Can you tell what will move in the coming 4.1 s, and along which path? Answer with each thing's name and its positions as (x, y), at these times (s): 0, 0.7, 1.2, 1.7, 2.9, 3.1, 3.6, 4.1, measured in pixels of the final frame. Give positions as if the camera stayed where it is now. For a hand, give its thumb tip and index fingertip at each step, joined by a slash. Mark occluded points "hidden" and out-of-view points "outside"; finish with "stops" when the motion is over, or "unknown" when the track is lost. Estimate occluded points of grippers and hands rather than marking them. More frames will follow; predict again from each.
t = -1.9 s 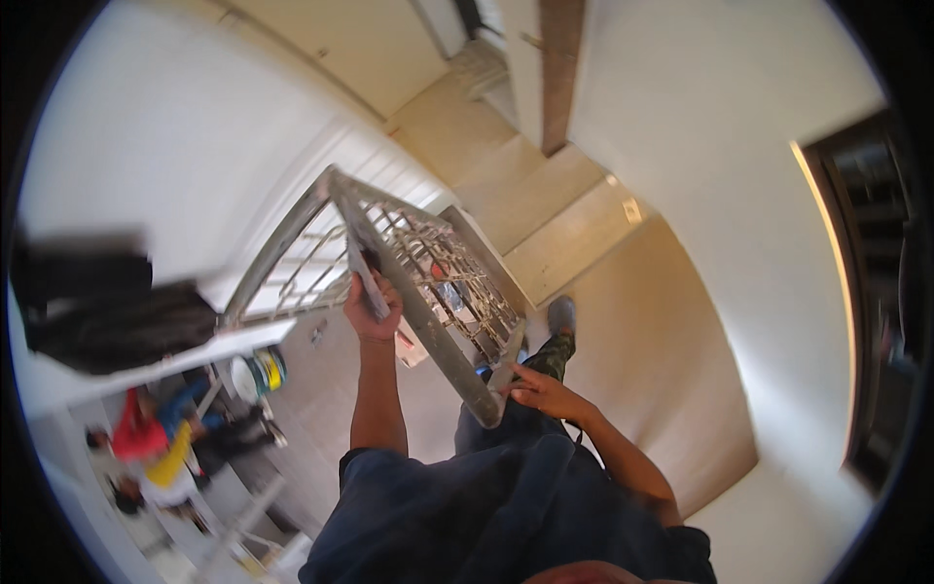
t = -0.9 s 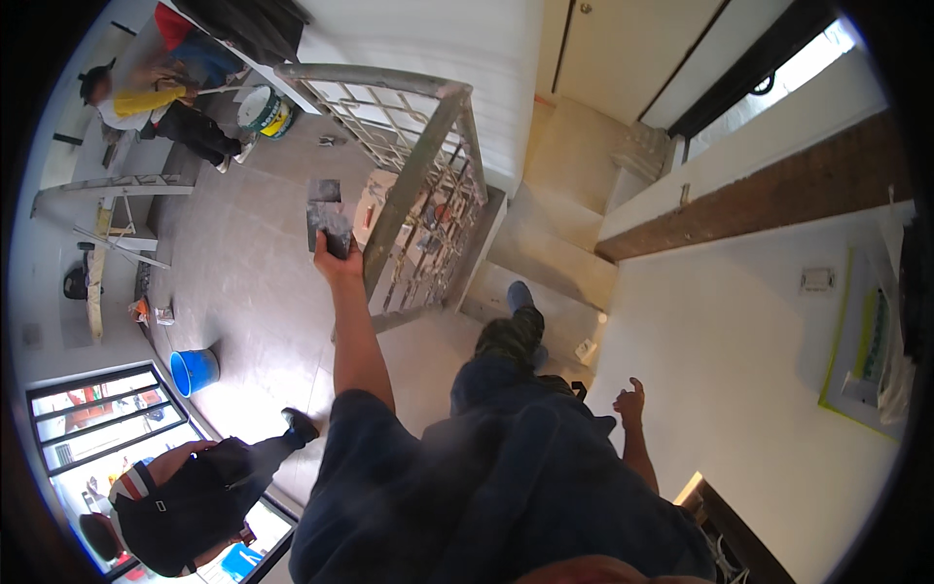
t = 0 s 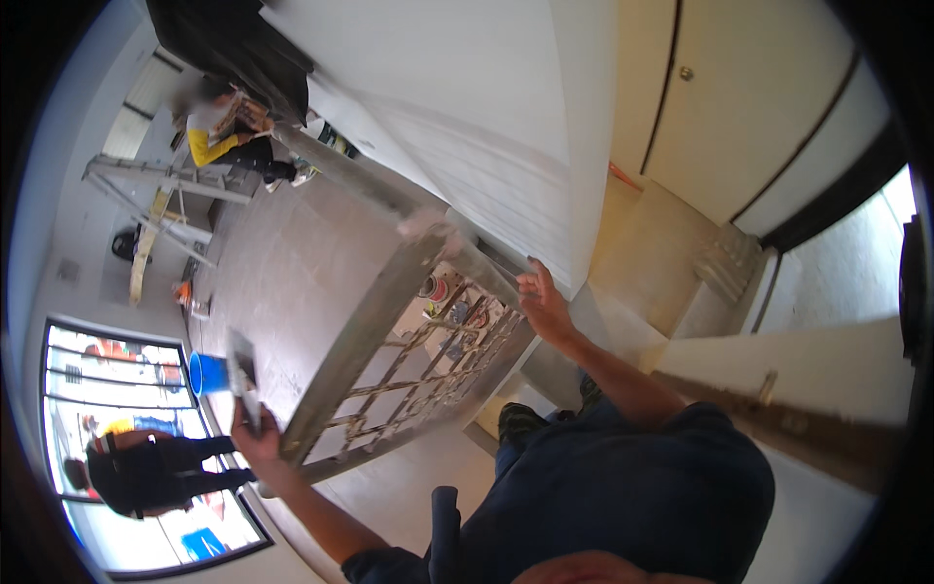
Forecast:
large putty-smeared metal plate: (247, 394) (224, 413) (231, 405) (243, 471) (544, 446) (543, 438) (532, 420) (544, 376)
small dark metal scraper blade: (241, 356) (213, 382) (224, 372) (198, 441) (508, 420) (509, 414) (495, 403) (492, 351)
left hand: (232, 402)/(239, 394) (216, 419)/(223, 399) (224, 416)/(229, 406) (251, 486)/(237, 459) (538, 454)/(526, 438) (538, 452)/(529, 440) (532, 435)/(519, 425) (539, 396)/(525, 380)
right hand: (526, 299)/(536, 261) (611, 330)/(606, 323) (567, 315)/(557, 309) (592, 303)/(574, 303) (518, 298)/(490, 270) (521, 300)/(491, 271) (477, 266)/(456, 229) (475, 273)/(443, 229)

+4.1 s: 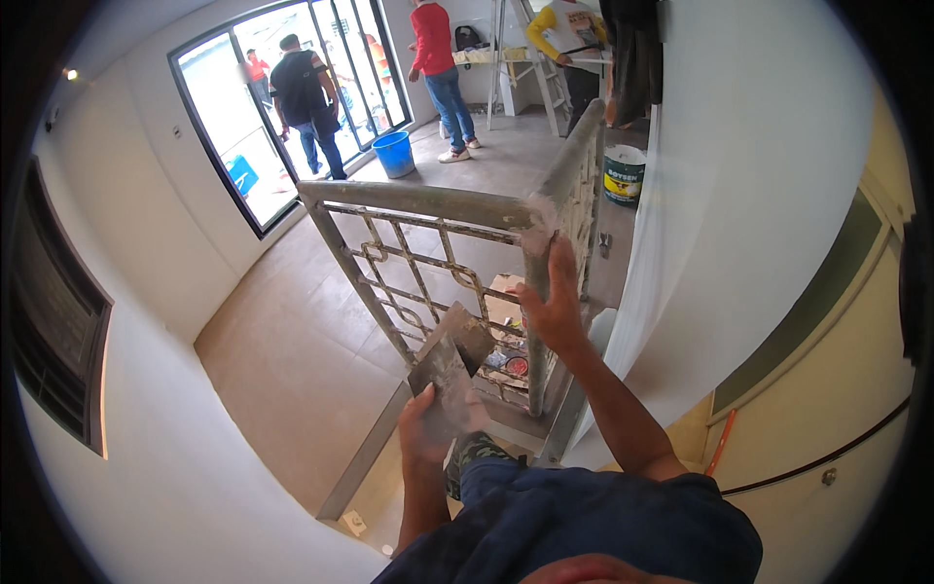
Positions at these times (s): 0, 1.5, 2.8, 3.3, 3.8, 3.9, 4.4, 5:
large putty-smeared metal plate: (450, 394) (271, 358) (229, 242) (251, 252) (234, 280) (236, 285) (231, 291) (241, 301)
small dark metal scraper blade: (464, 336) (307, 303) (254, 218) (271, 237) (252, 268) (254, 273) (249, 279) (257, 290)
left hand: (427, 391)/(443, 377) (256, 355)/(273, 346) (219, 235)/(235, 238) (239, 245)/(248, 246) (226, 272)/(234, 273) (225, 278)/(236, 278) (224, 285)/(232, 284) (229, 296)/(241, 296)
right hand: (531, 294)/(557, 245) (309, 298)/(315, 291) (260, 219)/(269, 218) (256, 248)/(243, 224) (300, 239)/(337, 221) (292, 233)/(332, 216) (288, 228)/(330, 219) (276, 218)/(319, 212)

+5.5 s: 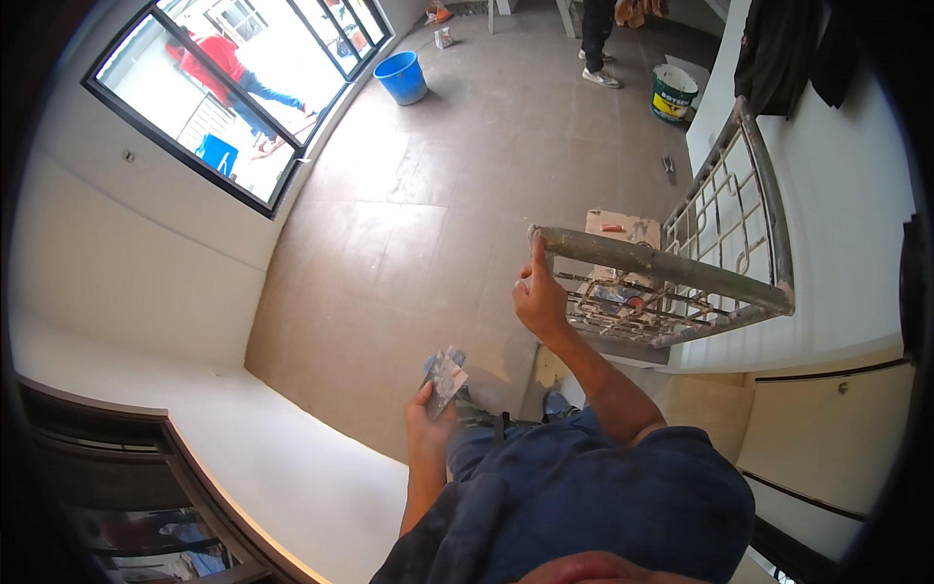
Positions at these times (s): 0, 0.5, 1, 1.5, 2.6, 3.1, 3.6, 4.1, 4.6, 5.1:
large putty-smeared metal plate: (445, 381) (454, 373) (458, 373) (491, 333) (448, 345) (451, 346) (464, 349) (471, 353) (475, 358) (497, 339)
small dark metal scraper blade: (457, 358) (463, 349) (466, 350) (510, 296) hidden hidden hidden hidden hidden hidden
left hand: (425, 382)/(434, 373) (433, 374)/(441, 366) (437, 377)/(445, 365) (468, 333)/(483, 324) (427, 344)/(435, 336) (431, 345)/(438, 337) (442, 348)/(450, 340) (450, 353)/(459, 344) (455, 356)/(460, 345) (470, 338)/(485, 326)
right hand: (522, 289)/(532, 240) (541, 289)/(536, 239) (555, 269)/(546, 224) (531, 324)/(519, 275) (560, 274)/(543, 228) (564, 285)/(539, 244) (566, 287)/(537, 241) (568, 286)/(538, 240) (570, 289)/(537, 250) (549, 368)/(521, 312)

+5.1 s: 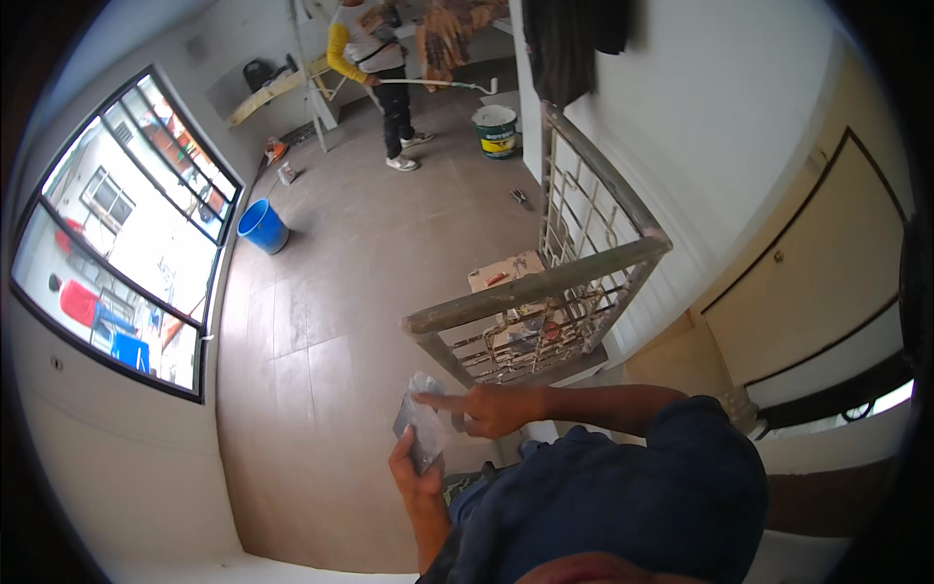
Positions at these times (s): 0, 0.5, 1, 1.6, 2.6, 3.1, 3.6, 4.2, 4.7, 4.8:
large putty-smeared metal plate: (423, 423) (474, 385) (544, 346) (523, 334) (233, 394) (280, 236) (349, 131) (393, 110) (409, 117) (413, 117)
small dark metal scraper blade: hidden (499, 348) (570, 312) (545, 293) (237, 366) (305, 208) (372, 110) (407, 98) (427, 117) (432, 118)
left hand: (400, 432)/(408, 418) (446, 383)/(450, 373) (528, 340)/(530, 333) (507, 331)/(517, 320) (224, 395)/(235, 389) (271, 237)/(277, 225) (346, 119)/(359, 123) (395, 98)/(405, 101) (407, 107)/(414, 111) (410, 107)/(416, 111)
right hand: (471, 423)/(420, 391) (546, 388)/(515, 354) (595, 364)/(588, 326) (569, 367)/(560, 326) (489, 272)/(500, 246) (501, 270)/(516, 245) (372, 147)/(370, 115) (378, 117)/(375, 100) (463, 133)/(488, 126) (482, 128)/(506, 122)

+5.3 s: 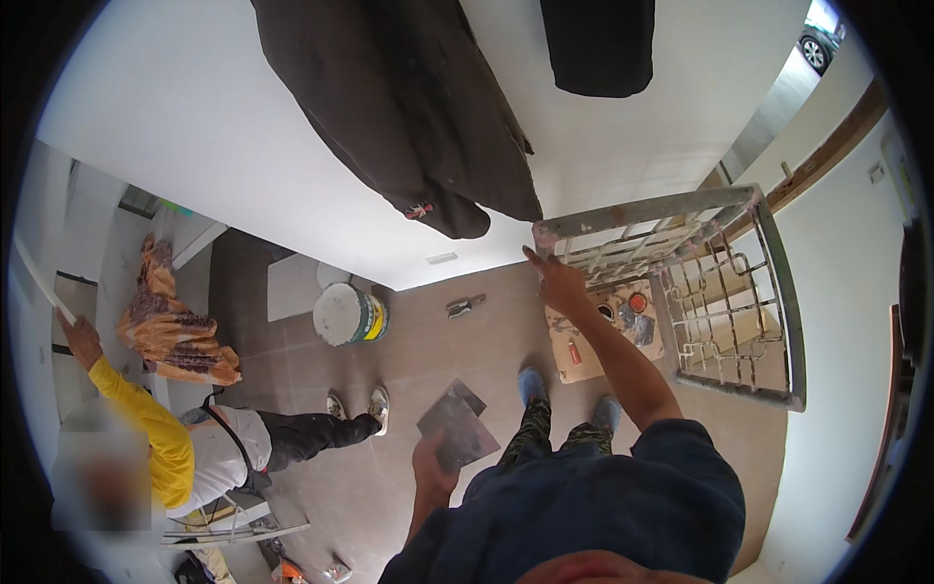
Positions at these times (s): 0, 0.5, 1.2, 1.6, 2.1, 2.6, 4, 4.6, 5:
large putty-smeared metal plate: (458, 431) (455, 417) (445, 397) (452, 392) (457, 388) (455, 389) (596, 407) (612, 429) (630, 417)
small dark metal scraper blade: (467, 399) (465, 386) (460, 366) (473, 360) (478, 358) (475, 362) (625, 379) (634, 392) (623, 362)
left hand: (437, 432)/(444, 422) (434, 417)/(441, 407) (426, 393)/(432, 383) (434, 388)/(437, 379) (441, 386)/(448, 378) (434, 384)/(442, 379) (584, 410)/(596, 399) (598, 430)/(607, 414) (622, 406)/(626, 402)
right hand: (552, 275)/(530, 242) (553, 271)/(536, 233) (523, 278)/(547, 245) (512, 285)/(538, 251) (519, 284)/(549, 248) (519, 279)/(546, 246) (652, 460)/(657, 418) (658, 437)/(644, 406) (663, 377)/(650, 370)

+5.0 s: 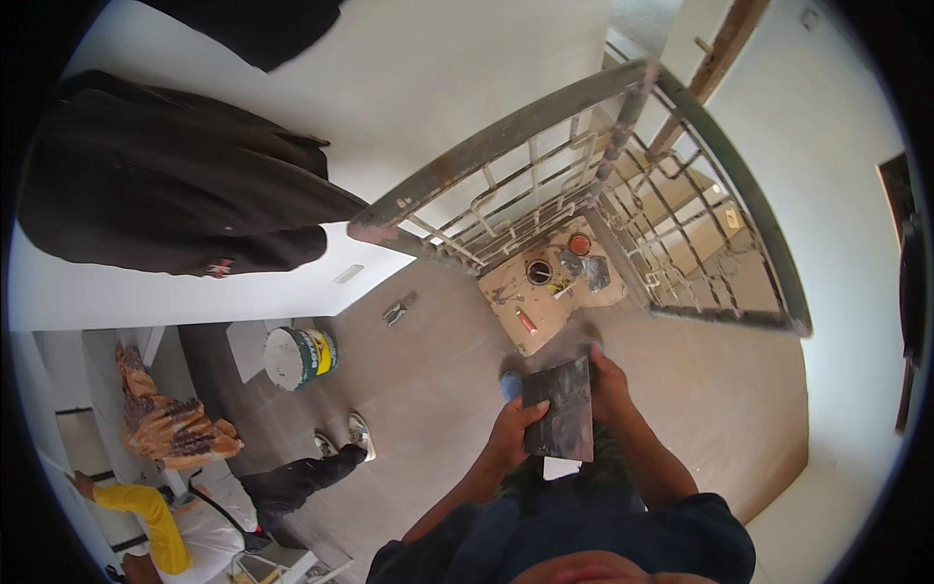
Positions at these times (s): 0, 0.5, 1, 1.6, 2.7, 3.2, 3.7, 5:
large putty-smeared metal plate: (559, 410) (520, 323) (519, 294) (532, 302) (561, 281) (568, 290) (543, 301) (547, 309)
small dark metal scraper blade: (533, 343) (546, 308) (543, 287) (564, 309) (580, 296) (584, 273) (572, 270) (589, 281)
left hand: (541, 400)/(550, 391) (507, 320)/(510, 315) (518, 300)/(513, 292) (527, 306)/(523, 300) (562, 290)/(555, 284) (558, 295)/(564, 287) (541, 309)/(540, 305) (542, 312)/(540, 314)
right hand: (595, 345)/(576, 340) (560, 325)/(541, 323) (558, 301)/(544, 292) (573, 318)/(565, 310) (585, 289)/(582, 291) (586, 273)/(583, 267) (573, 268)/(573, 258) (592, 275)/(591, 278)

